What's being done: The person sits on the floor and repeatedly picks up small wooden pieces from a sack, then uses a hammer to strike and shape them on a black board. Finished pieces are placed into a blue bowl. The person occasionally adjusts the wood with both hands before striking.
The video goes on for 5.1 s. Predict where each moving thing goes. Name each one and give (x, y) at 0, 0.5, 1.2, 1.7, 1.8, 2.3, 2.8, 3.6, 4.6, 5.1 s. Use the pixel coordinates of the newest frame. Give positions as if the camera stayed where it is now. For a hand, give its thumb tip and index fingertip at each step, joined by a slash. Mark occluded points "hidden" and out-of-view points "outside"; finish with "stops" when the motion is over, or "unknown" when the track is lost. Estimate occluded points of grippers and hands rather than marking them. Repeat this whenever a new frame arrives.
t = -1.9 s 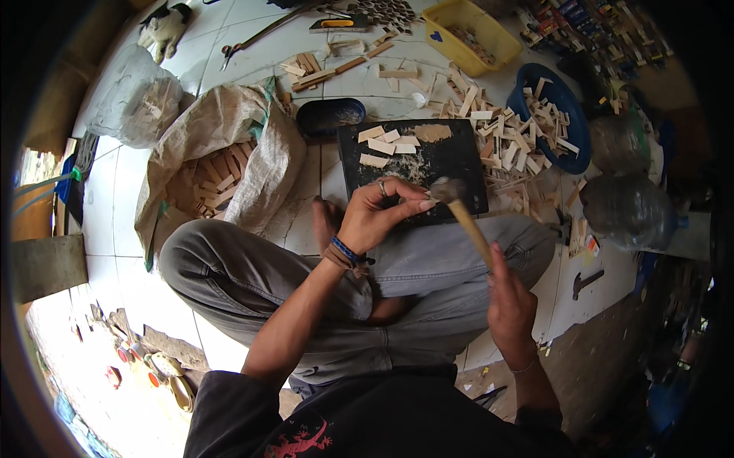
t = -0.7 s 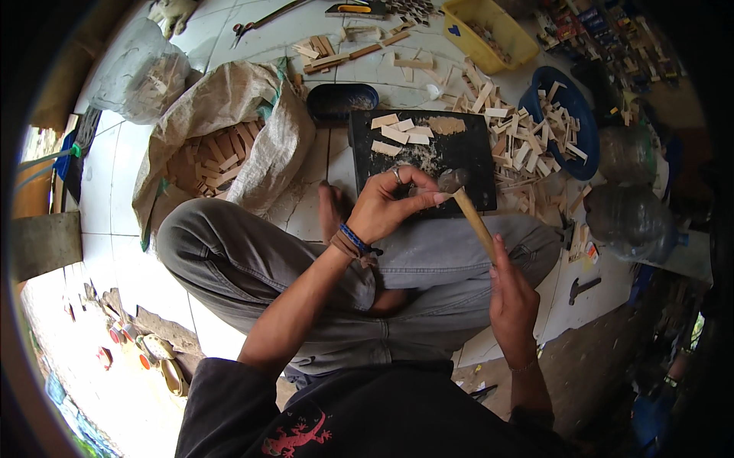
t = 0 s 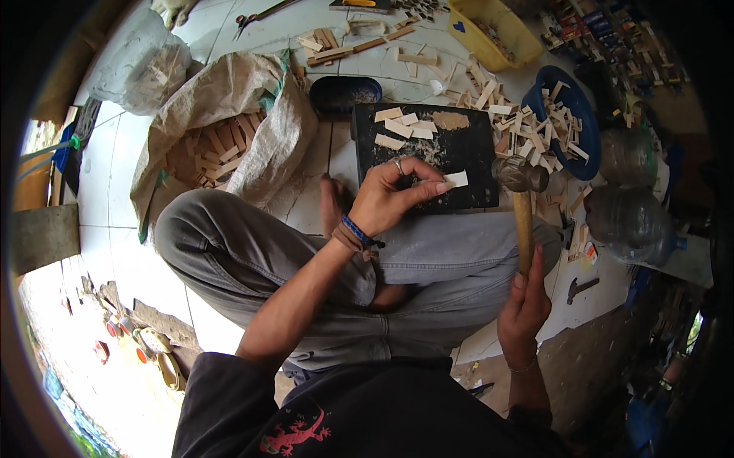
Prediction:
wooden-handled hammer: (524, 226) (481, 219) (494, 214) (480, 216) (502, 211) (560, 211) (590, 226) (594, 239) (491, 180) (477, 191)
small nailed wooden frame: (452, 182) (445, 181) (448, 179) (437, 181) (449, 179) (450, 179) (450, 177) (450, 176) (434, 170) (414, 182)
left hand: (440, 191)/(437, 184) (439, 188)/(435, 183) (439, 194)/(437, 162) (437, 189)/(443, 163) (437, 188)/(442, 161) (441, 191)/(439, 158) (441, 188)/(438, 156) (439, 189)/(437, 154) (426, 178)/(420, 148) (408, 167)/(402, 149)
right hand: (508, 272)/(523, 238) (498, 268)/(505, 232) (501, 259)/(508, 225) (502, 264)/(512, 229) (511, 264)/(525, 229) (538, 262)/(557, 228) (539, 262)/(564, 231) (545, 267)/(572, 240) (497, 218)/(512, 193) (432, 219)/(435, 201)

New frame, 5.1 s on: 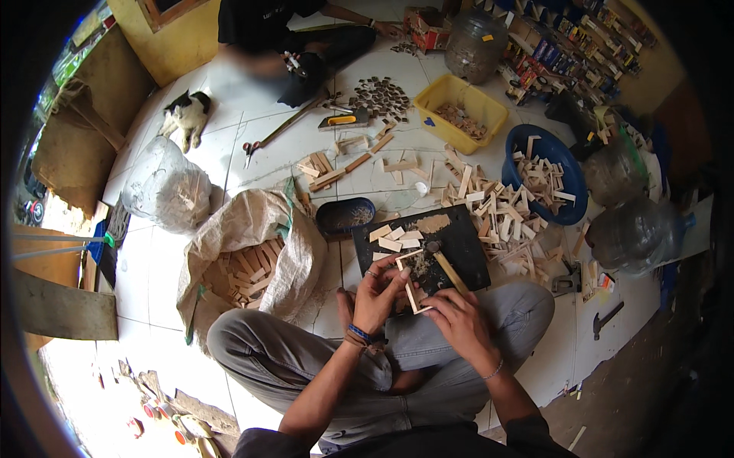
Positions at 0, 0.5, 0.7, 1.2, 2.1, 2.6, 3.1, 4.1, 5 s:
small nailed wooden frame: (411, 284) (515, 197) hidden hidden hidden hidden hidden hidden hidden
bunch of thin wooden strips: hidden hidden hidden hidden (231, 275) (384, 293) (357, 268) (330, 265) (338, 277)
small pale wooden slat: (383, 258) (383, 258) (383, 258) (383, 258) (383, 258) (383, 258) (384, 257) (363, 255) (369, 265)
small pale wooden slat: (390, 244) (390, 244) (390, 244) (390, 244) (390, 244) (390, 244) (390, 244) (383, 260) (372, 276)
left hand: (402, 273)/(397, 257) (411, 290)/(410, 272) (369, 329)/(376, 304) (256, 286)/(256, 280) (243, 288)/(244, 277) (384, 313)/(385, 295) (365, 285)/(359, 275) (353, 263)/(347, 263) (369, 275)/(356, 253)
right hand: (430, 311)/(429, 297) (506, 223)/(517, 203) (450, 268)/(446, 242) (337, 453)/(319, 438) (357, 318)/(349, 287) (402, 300)/(403, 289) (391, 260)/(395, 243) (386, 264)/(385, 257) (381, 282)/(375, 264)

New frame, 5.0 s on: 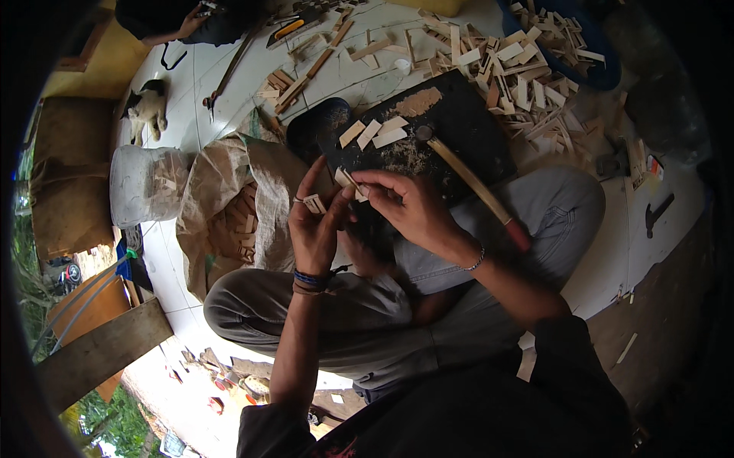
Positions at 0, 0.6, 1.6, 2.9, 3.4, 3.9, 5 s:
bunch of thin wooden strips: (314, 205) (312, 202) (326, 202) (344, 194) (393, 197) (395, 207) (398, 202)
small pale wooden slat: (344, 180) (340, 185) (357, 194) (390, 177) stops
small pale wooden slat: (357, 190) (351, 196) (365, 205) (423, 146) (412, 194) (413, 195) (423, 184)
left hand: (349, 192)/(331, 168) (343, 188)/(340, 172) (361, 197)/(361, 190) (361, 183)/(356, 160) (395, 209)/(389, 181) (406, 216)/(401, 191) (400, 208)/(393, 184)
right hand: (368, 196)/(355, 175) (363, 209)/(347, 180) (375, 219)/(356, 179) (426, 159)/(417, 136) (422, 192)/(417, 170) (420, 195)/(418, 171) (429, 180)/(421, 181)

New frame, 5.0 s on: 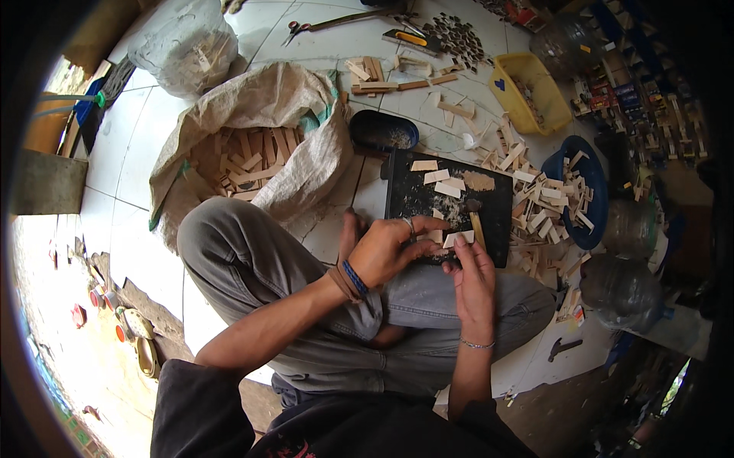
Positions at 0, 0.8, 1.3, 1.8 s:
left hand: (432, 246)/(438, 225) (433, 252)/(424, 233) (432, 253)/(431, 230) (438, 257)/(436, 233)

